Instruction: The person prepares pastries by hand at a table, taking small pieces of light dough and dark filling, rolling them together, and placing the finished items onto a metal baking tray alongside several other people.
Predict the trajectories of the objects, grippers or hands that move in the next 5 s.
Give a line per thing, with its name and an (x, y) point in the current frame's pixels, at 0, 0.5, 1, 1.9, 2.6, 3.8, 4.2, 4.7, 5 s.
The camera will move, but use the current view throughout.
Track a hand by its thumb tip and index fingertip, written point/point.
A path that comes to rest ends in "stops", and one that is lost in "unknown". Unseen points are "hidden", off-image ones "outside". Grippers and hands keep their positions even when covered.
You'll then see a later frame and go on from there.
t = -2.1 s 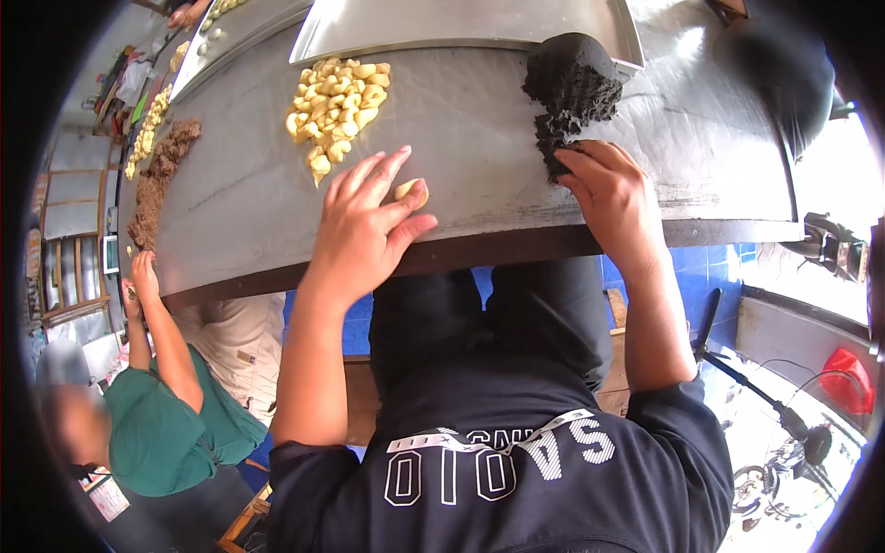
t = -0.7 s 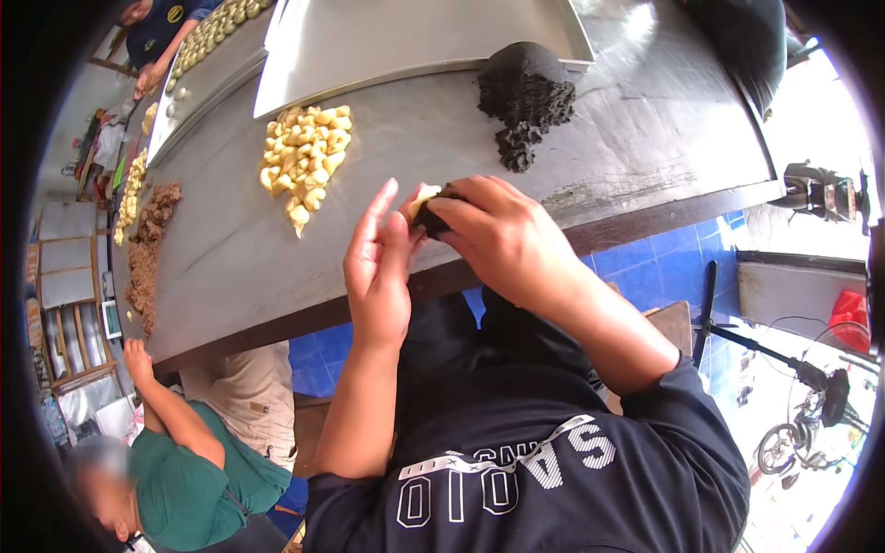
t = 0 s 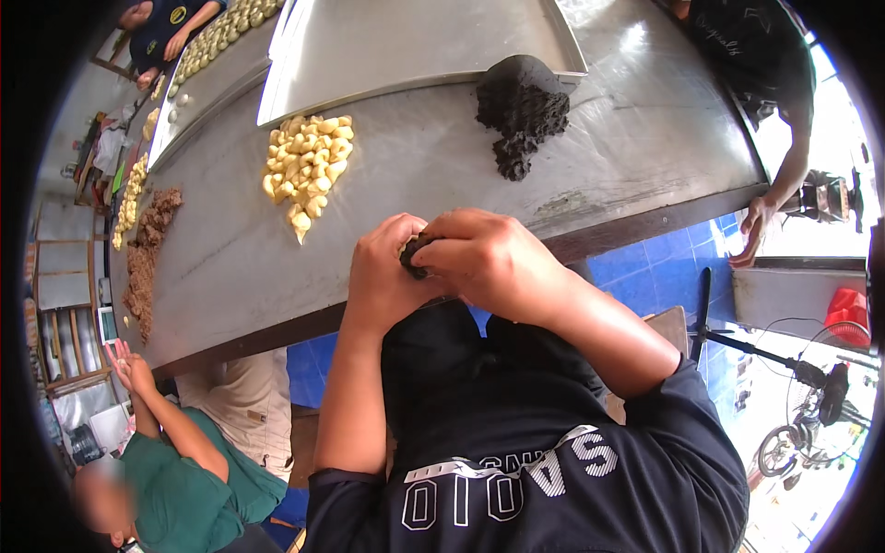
light dough piece for a filled pastry: (425, 238) (427, 260) (412, 225) (401, 247) (394, 257) hidden hidden hidden hidden
large mound of dark filling: (521, 101) (521, 101) (521, 101) (521, 101) (521, 101) (508, 136) (475, 111) (564, 103) (497, 149)
small portion of dark filling: (413, 256) (427, 254) (413, 220) (402, 242) (394, 255) hidden hidden hidden hidden
left hand: (451, 266)/(422, 241) (450, 257)/(434, 239) (445, 235)/(435, 213) (453, 268)/(425, 232) (449, 267)/(404, 262) (301, 250)/(329, 282) (315, 246)/(343, 283) (336, 220)/(360, 244) (440, 113)/(427, 99)
right hand: (440, 278)/(423, 257) (428, 242)/(405, 191) (521, 176)/(515, 160) (522, 205)/(513, 196) (481, 191)/(468, 164) (492, 156)/(478, 110) (444, 127)/(460, 93) (531, 117)/(541, 90) (485, 179)/(490, 127)

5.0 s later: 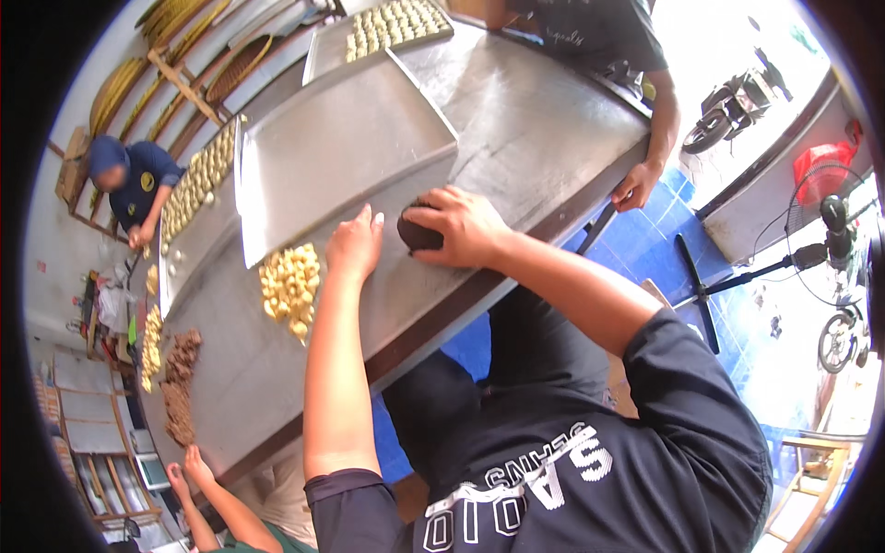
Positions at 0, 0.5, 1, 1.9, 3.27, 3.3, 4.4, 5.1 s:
light dough piece for a filled pastry: hidden (379, 251) hidden hidden (391, 332) (389, 328) (389, 328) hidden
large mound of dark filling: (422, 228) (430, 208) (445, 210) (415, 230) stops
left hand: (380, 218)/(370, 210) (410, 249)/(398, 238) (367, 195)/(354, 195) (347, 308)/(365, 322) (390, 325)/(375, 301) (390, 325)/(374, 300) (382, 298)/(374, 302) (299, 315)/(290, 319)
right hand: (422, 253)/(411, 215) (432, 227)/(434, 195) (436, 241)/(429, 191) (423, 253)/(405, 205) (442, 273)/(429, 267) (444, 272)/(427, 265) (447, 274)/(434, 268) (451, 272)/(440, 270)

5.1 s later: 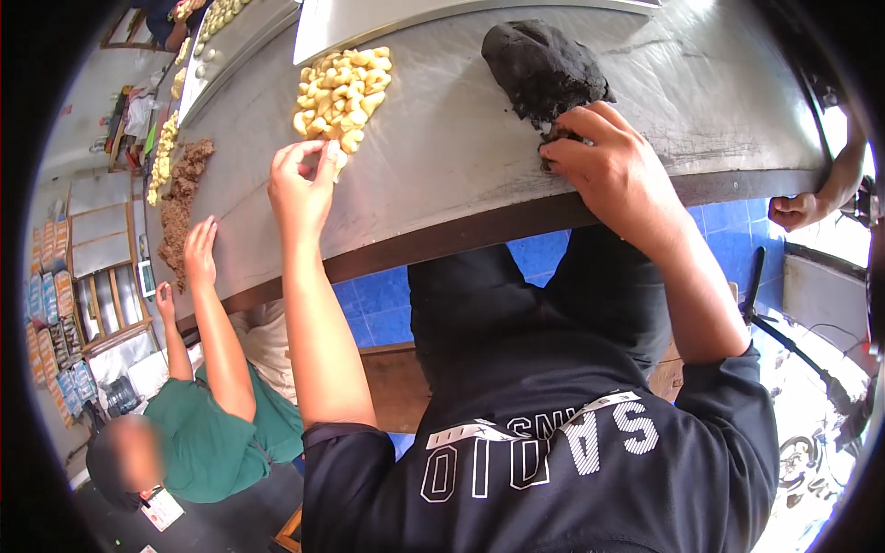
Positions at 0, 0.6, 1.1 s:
small portion of dark filling: (559, 144) (598, 123) (568, 154)
small light dough piece: (335, 159) (355, 165) (429, 171)
left hand: (329, 143)/(316, 146) (355, 172)/(354, 155) (431, 172)/(428, 153)
right hand: (570, 160)/(557, 150) (609, 147)/(591, 121) (580, 173)/(562, 154)

